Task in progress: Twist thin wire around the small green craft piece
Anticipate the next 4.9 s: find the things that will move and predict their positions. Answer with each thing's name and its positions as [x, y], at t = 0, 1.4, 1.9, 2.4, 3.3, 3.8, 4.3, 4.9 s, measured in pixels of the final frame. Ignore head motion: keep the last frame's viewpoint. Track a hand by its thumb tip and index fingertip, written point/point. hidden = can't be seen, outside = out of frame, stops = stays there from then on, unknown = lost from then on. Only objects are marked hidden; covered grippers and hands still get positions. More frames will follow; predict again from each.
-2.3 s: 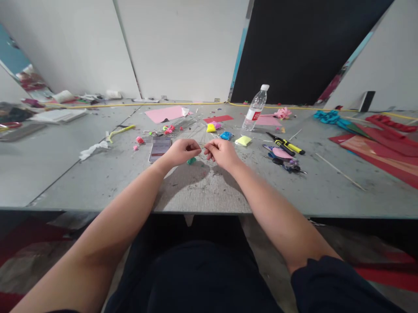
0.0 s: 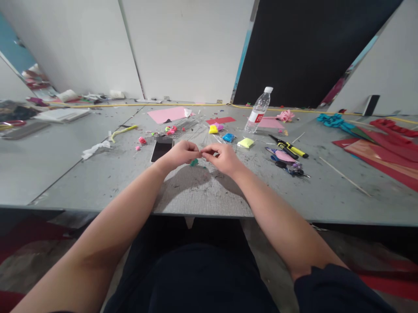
small green craft piece: hidden hidden [205, 152] [201, 140] [202, 143] stops
thin wire: hidden hidden [213, 137] [210, 145] [204, 147] stops
left hand: [201, 156]/[194, 158] [201, 167]/[203, 167] [205, 156]/[206, 156] [201, 144]/[200, 140] [201, 146]/[200, 144] stops
right hand: [202, 154]/[199, 155] [206, 141]/[212, 147] [212, 138]/[214, 142] [214, 146]/[211, 149] [207, 149]/[205, 153] [206, 149]/[205, 154] [207, 149]/[207, 154] [206, 145]/[204, 148]

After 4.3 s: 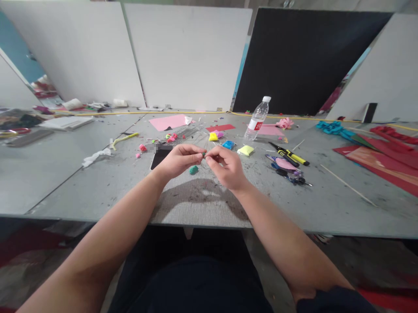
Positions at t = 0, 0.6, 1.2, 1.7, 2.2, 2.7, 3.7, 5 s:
small green craft piece: [204, 154] [203, 153] [204, 153] [204, 153] [204, 154] [204, 153] [205, 154] [197, 163]
right hand: [207, 158]/[207, 162] [207, 154]/[205, 157] [207, 153]/[205, 157] [207, 154]/[205, 157] [207, 154]/[206, 158] [206, 155]/[206, 156] [202, 155]/[207, 157] [210, 153]/[210, 153]

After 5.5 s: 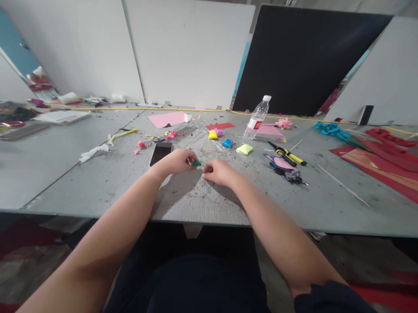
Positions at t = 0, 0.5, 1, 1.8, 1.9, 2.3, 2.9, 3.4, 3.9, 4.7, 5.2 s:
green clay lump: [196, 163] [200, 160] [196, 158] [200, 155] [200, 156] [198, 162] [199, 163] [199, 165] hidden hidden [193, 171]
left hand: [194, 169]/[195, 165] [197, 165]/[202, 159] [197, 163]/[196, 163] [200, 162]/[199, 160] [200, 161]/[200, 160] [204, 159]/[200, 164] [205, 159]/[204, 164] [205, 161]/[202, 167] [196, 161]/[193, 166] [198, 168]/[196, 166] [203, 159]/[200, 164]
right hand: [204, 177]/[203, 176] [204, 162]/[202, 164] [209, 158]/[208, 161] [201, 161]/[201, 164] [200, 161]/[201, 164] [202, 161]/[200, 160] [203, 161]/[201, 157] [203, 161]/[201, 164] [212, 155]/[213, 156] [208, 152]/[208, 157] [203, 156]/[203, 156]

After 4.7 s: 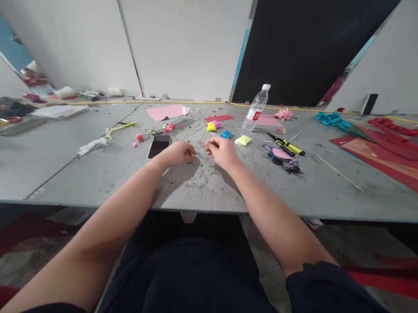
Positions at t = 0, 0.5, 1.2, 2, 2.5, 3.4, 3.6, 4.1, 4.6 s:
small green craft piece: hidden hidden hidden hidden hidden hidden [205, 152] [203, 136] [202, 141]
left hand: [195, 159]/[194, 158] [200, 150]/[196, 155] [200, 149]/[193, 154] [199, 156]/[197, 159] [197, 164]/[202, 163] unknown
right hand: [205, 143]/[205, 148] [199, 146]/[199, 147] [199, 148]/[196, 150] [197, 153]/[203, 153] [207, 142]/[202, 146] [211, 140]/[208, 145] [213, 136]/[211, 142] [207, 138]/[205, 140] [204, 140]/[205, 146]

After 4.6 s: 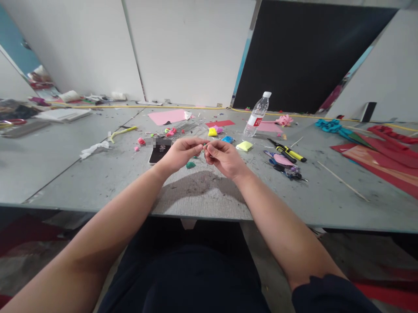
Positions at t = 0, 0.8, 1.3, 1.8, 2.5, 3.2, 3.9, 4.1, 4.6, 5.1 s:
green clay lump: [191, 164] [191, 164] hidden hidden hidden hidden [195, 156] [196, 153] [199, 153] [200, 152]
left hand: [207, 148]/[210, 146] [205, 143]/[208, 138] [205, 142]/[206, 137] [204, 144]/[207, 138] [206, 145]/[209, 140] [202, 175]/[205, 173] [196, 161]/[199, 157] [197, 157]/[200, 154] [201, 159]/[203, 155] [202, 157]/[201, 157]
right hand: [207, 146]/[208, 152] [207, 140]/[207, 142] [205, 139]/[205, 141] [205, 140]/[204, 142] [204, 142]/[206, 146] [210, 148]/[213, 152] [208, 149]/[210, 154] [203, 151]/[203, 156] [204, 154]/[204, 157] [203, 156]/[202, 157]

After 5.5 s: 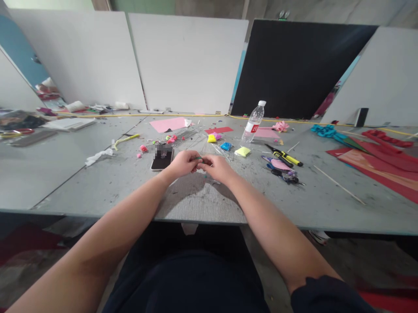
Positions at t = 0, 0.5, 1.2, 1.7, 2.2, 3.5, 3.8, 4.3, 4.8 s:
green clay lump: [201, 160] [204, 161] [199, 158] [195, 158] [190, 165] [196, 173] stops
left hand: [202, 162]/[199, 165] [206, 165]/[205, 166] [202, 161]/[197, 164] [199, 162]/[195, 167] [196, 171]/[192, 173] [203, 163]/[198, 168] [201, 162]/[197, 167] [201, 168]/[191, 170] [205, 159]/[193, 165]
right hand: [197, 166]/[197, 166] [203, 160]/[205, 163] [203, 161]/[202, 162] [211, 156]/[213, 158] [205, 156]/[208, 159] [200, 160]/[199, 161] [201, 160]/[197, 159] [199, 168]/[199, 164] [206, 153]/[206, 154]

